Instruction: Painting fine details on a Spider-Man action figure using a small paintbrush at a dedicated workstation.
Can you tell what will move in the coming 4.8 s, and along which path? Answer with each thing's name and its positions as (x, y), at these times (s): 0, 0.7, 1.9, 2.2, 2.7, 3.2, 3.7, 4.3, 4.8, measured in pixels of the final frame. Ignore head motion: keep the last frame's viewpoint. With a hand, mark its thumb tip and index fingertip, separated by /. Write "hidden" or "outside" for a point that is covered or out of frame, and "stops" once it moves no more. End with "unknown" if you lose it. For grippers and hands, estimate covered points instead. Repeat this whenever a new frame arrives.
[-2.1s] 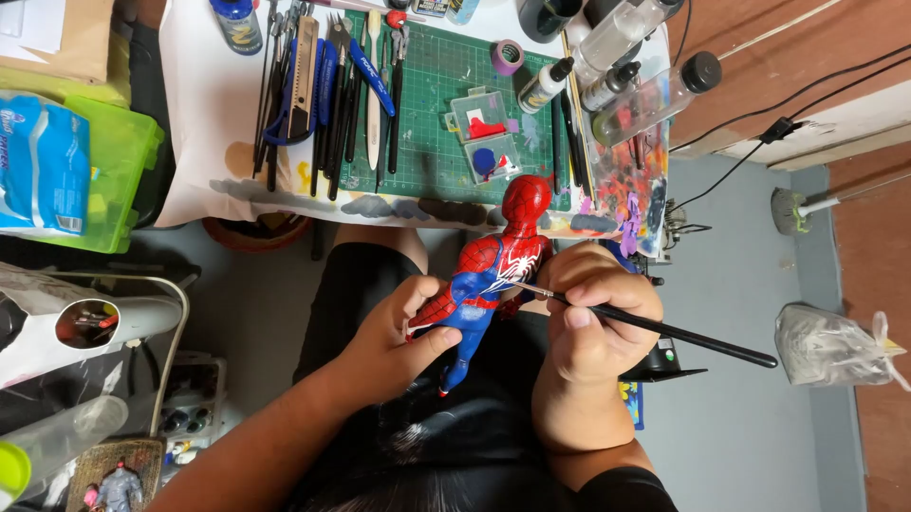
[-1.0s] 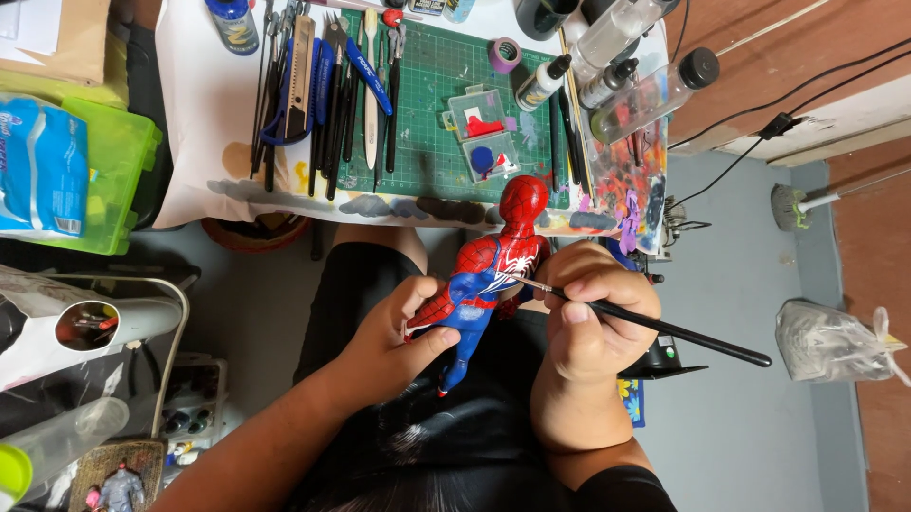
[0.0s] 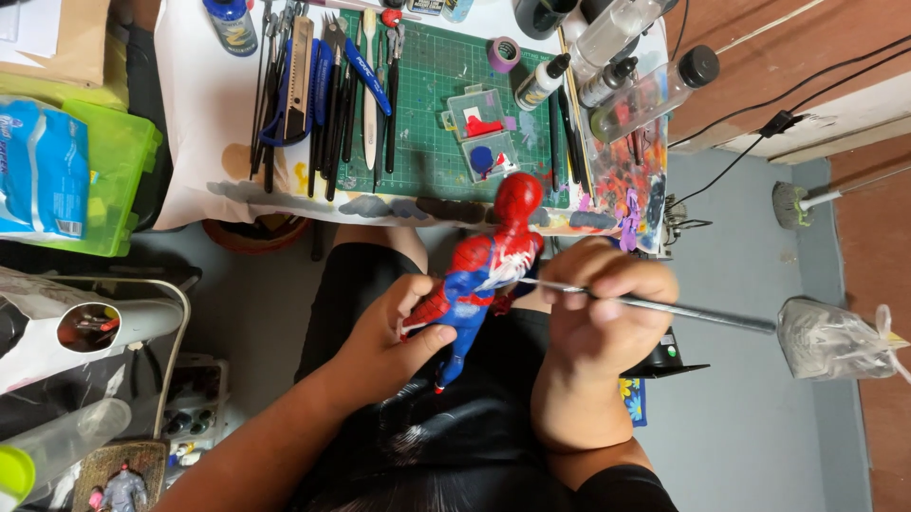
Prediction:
Spider-Man action figure: (474, 290) (419, 257) (472, 278) (480, 292) (476, 294) stops
fine black-handled paintbrush: (648, 304) (580, 150) (641, 244) (650, 278) (645, 298) stops
left hand: (454, 337)/(450, 306) (396, 293)/(392, 262) (446, 310)/(435, 296) (455, 321)/(449, 309) (453, 340)/(452, 318) (451, 343)/(452, 314) stops
right hand: (594, 300)/(596, 295) (540, 152)/(542, 153) (599, 255)/(602, 245) (591, 280)/(595, 272) (574, 291)/(584, 286) (565, 294)/(576, 286) stops

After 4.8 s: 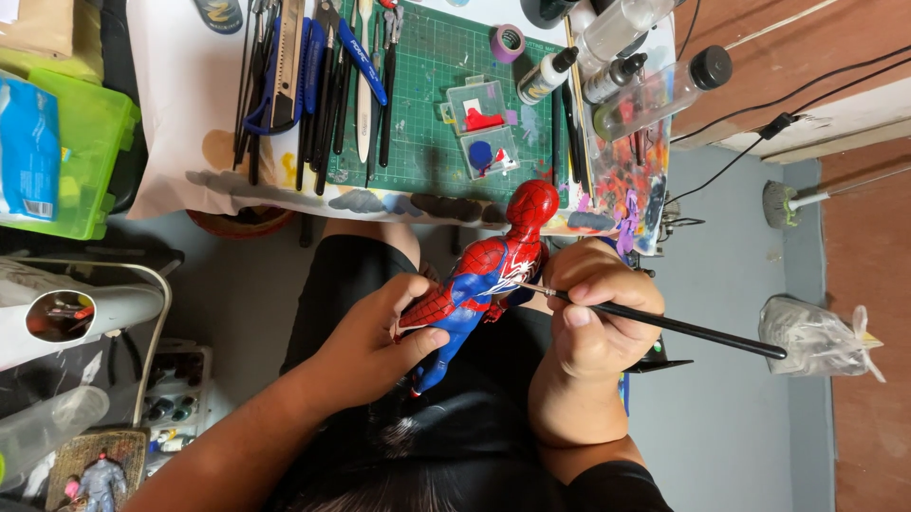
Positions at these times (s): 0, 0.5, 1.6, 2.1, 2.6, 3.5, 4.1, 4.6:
fine black-handled paintbrush: (652, 319) (651, 316) (652, 316) (652, 315) (651, 314) (661, 296) (671, 341) (672, 351)
left hand: (446, 344)/(442, 315) (443, 342)/(442, 314) (445, 351)/(445, 319) (445, 351)/(445, 320) (446, 349)/(445, 320) (442, 322)/(444, 296) (451, 327)/(456, 298) (455, 329)/(459, 305)
right hand: (567, 303)/(578, 297) (571, 301)/(581, 294) (571, 301)/(583, 295) (572, 298)/(583, 292) (574, 298)/(585, 292) (595, 287)/(606, 279) (597, 319)/(608, 313) (589, 317)/(600, 312)

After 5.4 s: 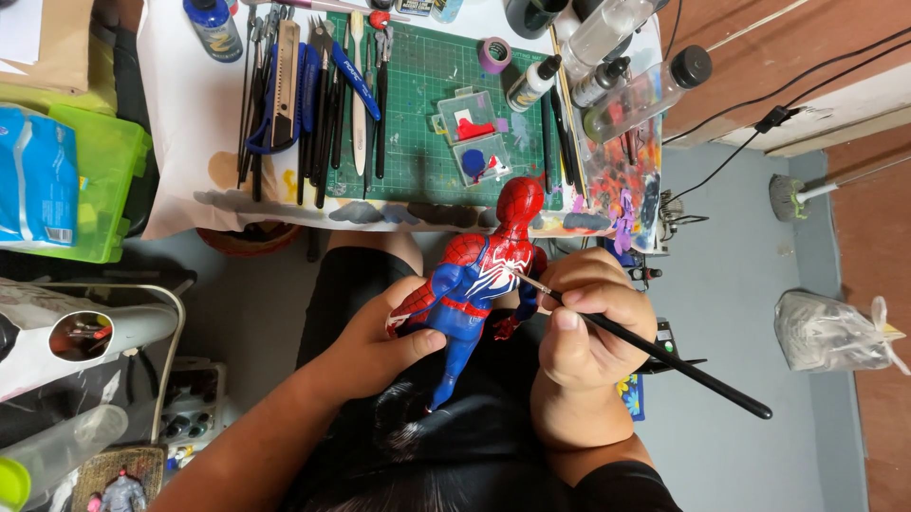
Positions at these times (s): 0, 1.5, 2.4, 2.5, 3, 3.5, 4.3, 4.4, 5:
Spider-Man action figure: (470, 300) (470, 301) (475, 276) (477, 274) (481, 270) (475, 263) (465, 186) (469, 159) (465, 74)
fine black-handled paintbrush: (642, 343) (644, 344) (658, 260) (659, 250) (654, 231) (639, 214) (713, 289) (732, 306) (701, 327)
left hand: (446, 331)/(454, 299) (448, 333)/(452, 307) (462, 313)/(463, 305) (462, 312)/(459, 305) (472, 314)/(461, 304) (470, 308)/(453, 297) (450, 232)/(453, 225) (449, 213)/(453, 211) (444, 147)/(432, 79)
right hand: (559, 307)/(567, 306) (561, 308)/(571, 310) (609, 250)/(618, 244) (612, 242)/(620, 234) (611, 226)/(618, 216) (603, 212)/(608, 202) (699, 285)/(708, 273) (705, 295)/(710, 288) (671, 314)/(676, 307)

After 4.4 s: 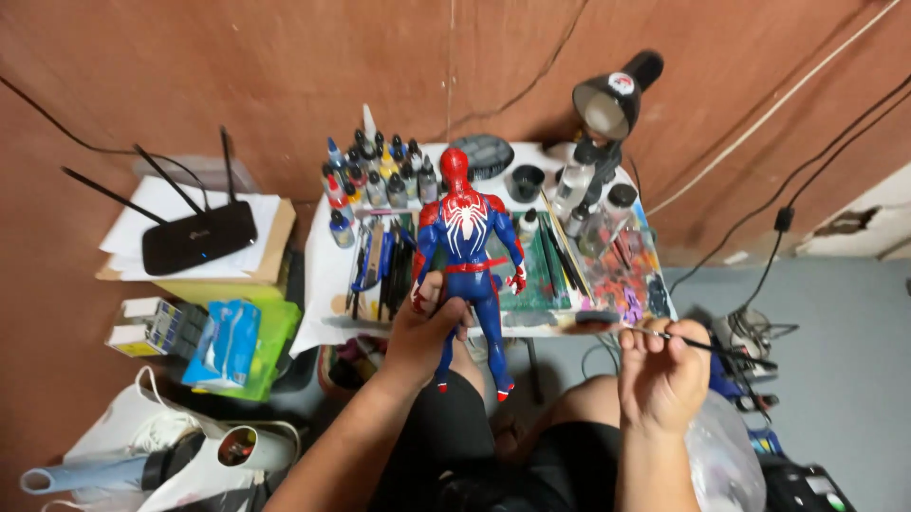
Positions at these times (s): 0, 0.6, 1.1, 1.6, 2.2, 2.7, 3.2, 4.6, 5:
Spider-Man action figure: (468, 267) (451, 222) (451, 227) (448, 221) (436, 210) (434, 218) (439, 226) (443, 308) (443, 305)
fine black-handled paintbrush: (699, 346) (733, 396) (741, 404) (741, 404) (737, 405) (731, 406) (729, 407) (569, 262) (556, 263)
left hand: (461, 301)/(464, 300) (445, 258)/(437, 228) (444, 258)/(438, 224) (443, 253)/(442, 230) (440, 246)/(427, 219) (429, 253)/(438, 244) (429, 257)/(445, 257) (435, 341)/(438, 330) (435, 336)/(436, 326)
right hand: (674, 340)/(675, 334) (697, 386)/(699, 379) (701, 393)/(707, 385) (702, 390)/(706, 383) (697, 393)/(701, 387) (694, 395)/(698, 389) (693, 396)/(697, 390) (549, 267)/(544, 271) (538, 269)/(536, 273)

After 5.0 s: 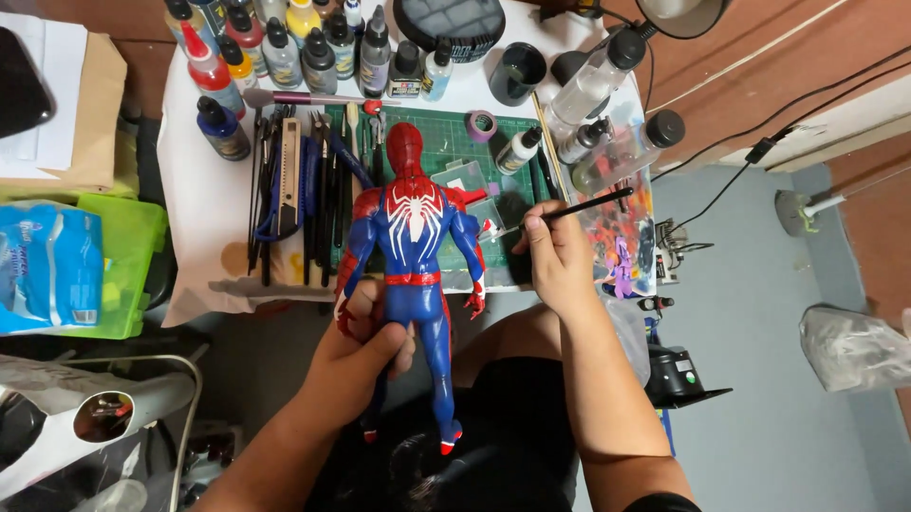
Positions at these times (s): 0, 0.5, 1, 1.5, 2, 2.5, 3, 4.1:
Spider-Man action figure: (413, 279) (415, 278) (446, 300) (475, 333) (484, 342) stops
fine black-handled paintbrush: (561, 213) (551, 217) (675, 285) (623, 361) (607, 429) (594, 425) (591, 430) (594, 434)
left hand: (403, 328)/(401, 307) (400, 325)/(393, 319) (425, 344)/(427, 341) (455, 376)/(456, 373) (460, 386)/(467, 380) (465, 389)/(466, 385) (466, 392)/(462, 389) (465, 394)/(462, 391)
right hand: (535, 219)/(530, 222) (529, 220)/(525, 219) (644, 279)/(634, 265) (578, 350)/(582, 328) (551, 385)/(563, 370) (546, 380)/(555, 371) (544, 387)/(549, 374) (542, 390)/(549, 377)

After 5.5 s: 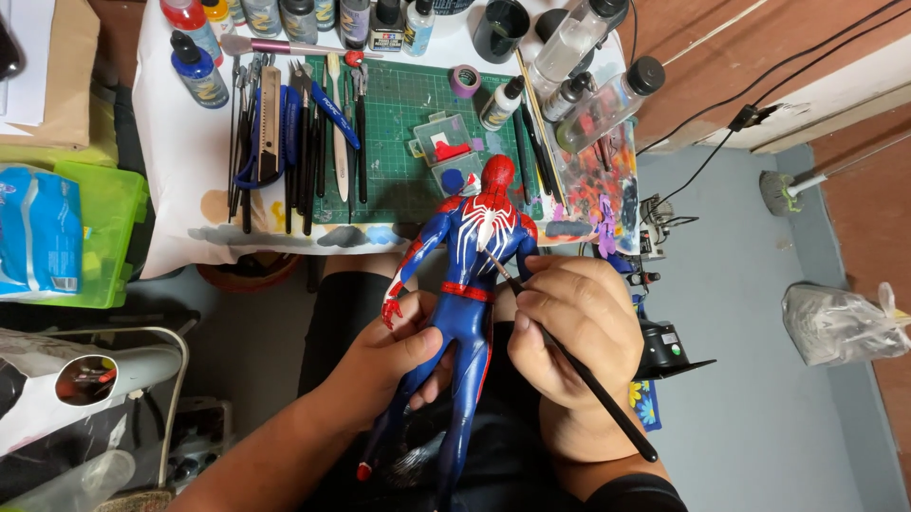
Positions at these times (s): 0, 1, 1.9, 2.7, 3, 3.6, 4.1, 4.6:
Spider-Man action figure: (465, 293) (464, 293) (462, 295) (462, 288) (376, 279) (351, 273) (354, 254) (354, 248)
fine black-handled paintbrush: (574, 360) (612, 354) (644, 291) (633, 284) (598, 209) (541, 144) (541, 142) (528, 144)
left hand: (442, 334)/(449, 334) (438, 331)/(449, 331) (443, 347)/(433, 331) (442, 339)/(425, 328) (375, 336)/(359, 299) (335, 304)/(348, 275) (338, 281)/(361, 254) (338, 275)/(356, 235)
right hand: (521, 313)/(523, 302) (549, 316)/(556, 305) (607, 290)/(599, 278) (611, 279)/(602, 269) (575, 204)/(571, 196) (511, 153)/(507, 162) (510, 152)/(506, 160) (501, 152)/(500, 159)

